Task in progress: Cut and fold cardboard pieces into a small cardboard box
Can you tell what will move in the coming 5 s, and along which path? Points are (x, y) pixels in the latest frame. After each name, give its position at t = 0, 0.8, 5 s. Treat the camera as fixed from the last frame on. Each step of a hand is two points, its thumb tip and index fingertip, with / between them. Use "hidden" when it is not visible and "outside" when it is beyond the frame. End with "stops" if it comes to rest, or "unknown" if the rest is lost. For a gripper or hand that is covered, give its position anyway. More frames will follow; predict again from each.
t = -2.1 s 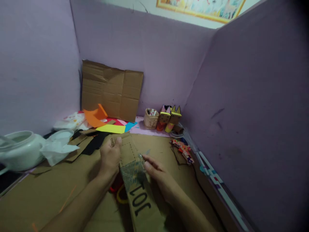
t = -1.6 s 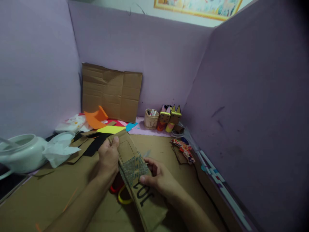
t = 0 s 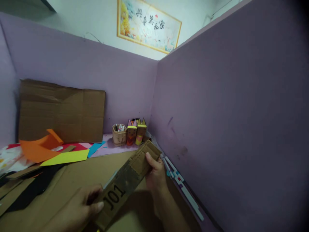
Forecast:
cardboard strip printed J01: (128, 182) outside (92, 220)
left hand: (107, 200)/(104, 203) (72, 224)/(77, 215) unknown
right hand: (147, 153)/(147, 147) outside (90, 230)/(93, 229)

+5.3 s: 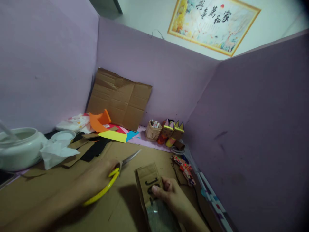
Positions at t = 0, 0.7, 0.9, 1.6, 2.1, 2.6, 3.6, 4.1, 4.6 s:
cardboard strip printed J01: (155, 206) (150, 224) (147, 229) (148, 223) (155, 167) (166, 164) (172, 179) (169, 184) (161, 185)
red and yellow handled scissors: (116, 171) (109, 170) stops
left hand: (114, 172)/(116, 173) (144, 177)/(141, 175) (143, 181)/(138, 184) (133, 174)/(128, 177) (126, 162)/(122, 163) (144, 183)/(135, 187) (147, 192)/(137, 193) (150, 211)/(143, 204) (157, 203)/(153, 202)
right hand: (152, 191)/(145, 188) (144, 205)/(138, 202) (139, 213)/(137, 211) (149, 226)/(138, 213) (145, 187)/(143, 177) (161, 173)/(155, 170) (178, 168)/(174, 162) (173, 169)/(170, 163) (163, 170)/(161, 164)

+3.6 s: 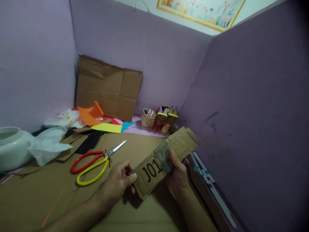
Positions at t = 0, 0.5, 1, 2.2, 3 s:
cardboard strip printed J01: (165, 160) (162, 165) (155, 167) (142, 156) (149, 156)
left hand: (141, 174)/(132, 176) (145, 189)/(138, 185) (151, 182)/(149, 182) (142, 166)/(141, 169) (146, 171)/(145, 172)
right hand: (170, 150)/(167, 145) (165, 152)/(162, 147) (155, 153)/(154, 149) (140, 163)/(140, 160) (150, 158)/(147, 159)

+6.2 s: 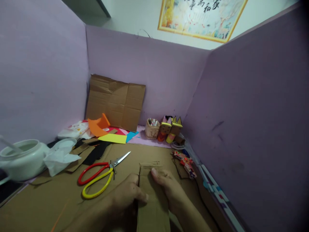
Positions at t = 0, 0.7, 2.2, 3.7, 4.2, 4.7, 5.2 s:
cardboard strip printed J01: (153, 203) (157, 219) (172, 204) (157, 212) (156, 198) (152, 192) (146, 156)
red and yellow handled scissors: (106, 172) (106, 172) hidden (116, 189) (110, 160) (107, 163) (107, 163)
left hand: (147, 202)/(158, 188) (151, 204)/(153, 204) unknown
right hand: (152, 170)/(142, 179) (151, 179)/(146, 183) (162, 183)/(154, 181) (140, 185)/(140, 185) (153, 162)/(150, 162) (164, 154)/(163, 151) (144, 165)/(143, 159)

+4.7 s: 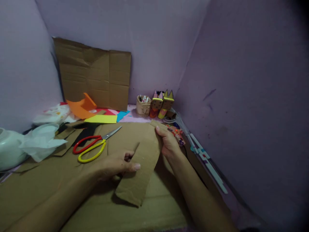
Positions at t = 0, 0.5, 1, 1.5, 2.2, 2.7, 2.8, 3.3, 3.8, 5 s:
cardboard strip printed J01: (144, 161) (136, 131) (132, 147) (131, 148) (126, 144) (129, 146) (129, 146) (151, 158) (142, 165) (141, 158)
cardboard strip with clear tape: hidden hidden hidden hidden (143, 135) hidden hidden hidden (147, 141) (147, 141)
left hand: (143, 168)/(145, 165) (124, 156)/(128, 147) (122, 135)/(122, 140) (133, 145)/(132, 143) (125, 143)/(123, 144) (129, 144)/(125, 143) (129, 144)/(126, 143) (120, 140)/(117, 133) (130, 167)/(140, 161) (130, 166)/(142, 166)
right hand: (155, 128)/(154, 125) (133, 139)/(133, 134) (137, 142)/(137, 138) (133, 144)/(133, 141) (140, 138)/(139, 138) (147, 133)/(148, 129) (140, 138)/(139, 137) (151, 137)/(151, 134) (154, 166)/(146, 158) (154, 169)/(145, 165)

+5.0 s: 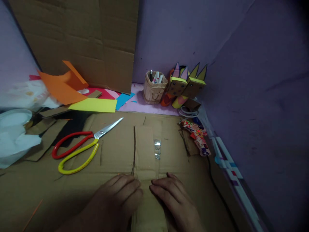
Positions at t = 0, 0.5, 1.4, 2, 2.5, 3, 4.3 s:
cardboard strip printed J01: (146, 177) (145, 161) (144, 165) (127, 171) (160, 174) (145, 187) (143, 172)
left hand: (128, 198)/(147, 196) (136, 174)/(136, 177) (127, 190)/(140, 190) (107, 146)/(112, 159) (127, 144)/(134, 134) (127, 208)/(144, 195) (127, 194)/(136, 197)
right hand: (163, 196)/(150, 190) (155, 175)/(158, 188) (146, 145)/(154, 135) (176, 163)/(174, 152) (168, 187)/(167, 183) (166, 206)/(152, 194) (153, 152)/(150, 146)

